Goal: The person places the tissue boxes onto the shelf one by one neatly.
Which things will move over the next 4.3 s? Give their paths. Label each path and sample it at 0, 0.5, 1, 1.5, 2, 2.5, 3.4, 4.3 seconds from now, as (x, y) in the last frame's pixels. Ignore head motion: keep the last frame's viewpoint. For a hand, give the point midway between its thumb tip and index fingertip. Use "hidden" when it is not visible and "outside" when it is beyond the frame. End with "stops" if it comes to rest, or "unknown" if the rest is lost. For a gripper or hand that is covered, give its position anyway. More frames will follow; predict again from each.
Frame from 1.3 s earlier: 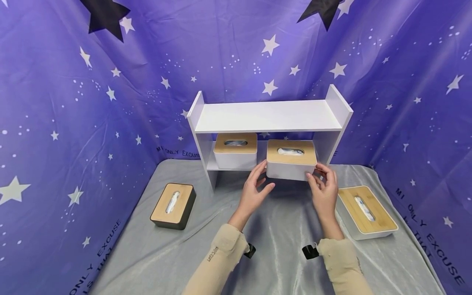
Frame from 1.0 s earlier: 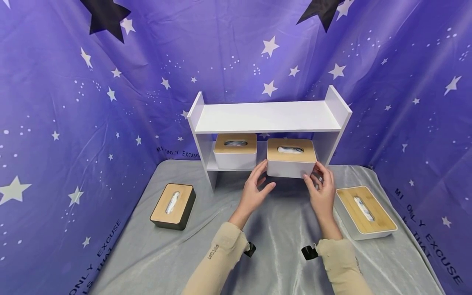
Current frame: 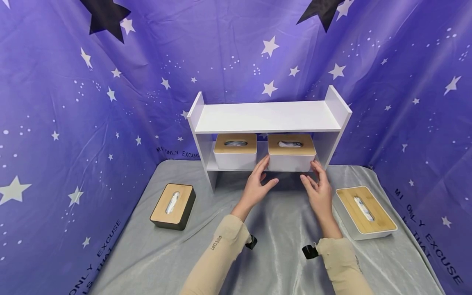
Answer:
white tissue box with white-rimmed bamboo lid: (364, 212) (364, 212) (364, 212) (364, 212) (364, 212) (364, 212) (365, 212) (355, 219)
left hand: (278, 167) (277, 172) (277, 179) (279, 190) (278, 194) (278, 196) (277, 199) (282, 202)
right hand: (311, 170) (316, 174) (322, 185) (338, 200) (374, 216) (389, 229) (382, 228) (380, 234)

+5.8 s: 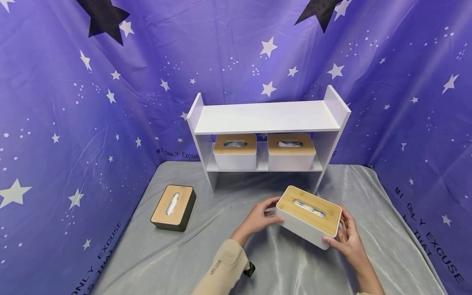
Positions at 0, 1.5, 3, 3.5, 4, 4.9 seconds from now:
white tissue box with white-rimmed bamboo lid: (309, 216) (301, 195) (282, 161) (275, 151) (267, 142) (259, 133)
left hand: (287, 209) (276, 194) (254, 166) (247, 157) (240, 148) (234, 141)
right hand: (337, 222) (335, 203) (316, 163) (310, 150) (303, 139) (294, 132)

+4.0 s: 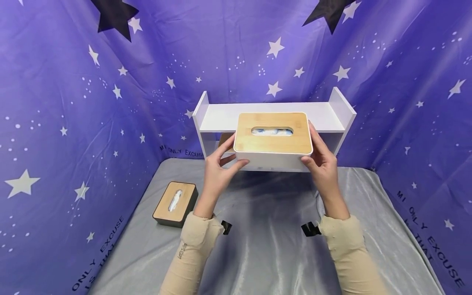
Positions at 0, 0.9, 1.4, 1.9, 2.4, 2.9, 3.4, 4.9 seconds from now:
white tissue box with white-rimmed bamboo lid: (273, 141) (265, 132) (258, 126) (255, 123) (249, 118) (244, 114) (239, 110) (235, 107)
left hand: (246, 147) (240, 139) (234, 133) (230, 135) (228, 134) (225, 134) (226, 134) (227, 146)
right hand: (310, 139) (299, 132) (294, 132) (291, 133) (282, 132) (274, 133) (267, 132) (255, 147)

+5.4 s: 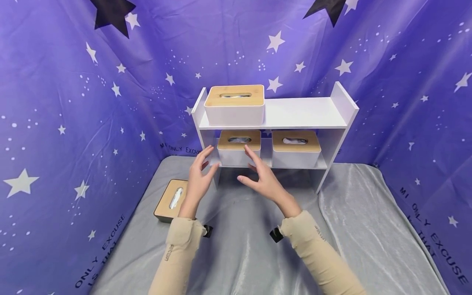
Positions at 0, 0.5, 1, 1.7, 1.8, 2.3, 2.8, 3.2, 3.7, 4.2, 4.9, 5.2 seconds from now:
black tissue box with wooden lid: (173, 201) (173, 201) (173, 201) (173, 201) (173, 201) (179, 201) (183, 201) (197, 205) (220, 214) (237, 220) stops
left hand: (218, 155) (202, 166) (179, 177) (166, 196) (166, 197) (166, 202) (170, 201) (186, 201) (211, 206) (232, 211) (226, 213) (220, 220)
right hand: (245, 161) (244, 176) (247, 184) (251, 191) (251, 191) (252, 193) (253, 195) (253, 198) (252, 205) (259, 214) (259, 221) (260, 222)

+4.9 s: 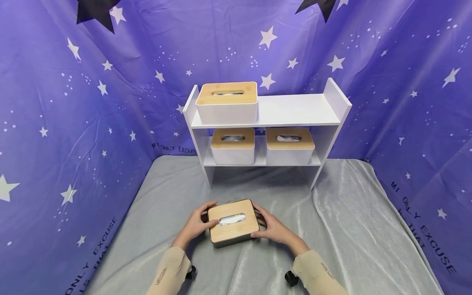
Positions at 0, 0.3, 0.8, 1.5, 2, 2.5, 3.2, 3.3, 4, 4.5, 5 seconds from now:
black tissue box with wooden lid: (233, 222) (233, 222) (233, 222) (242, 214) (249, 200) (259, 185) (283, 152) (287, 147) (302, 128) (303, 121) (303, 116)
left hand: (221, 212) (215, 220) (214, 228) (221, 215) (226, 203) (233, 188) (252, 157) (255, 152) (270, 126) stops
right hand: (254, 220) (255, 220) (256, 221) (266, 213) (277, 202) (290, 188) (320, 163) (324, 158) (338, 129) (340, 122) (342, 122)

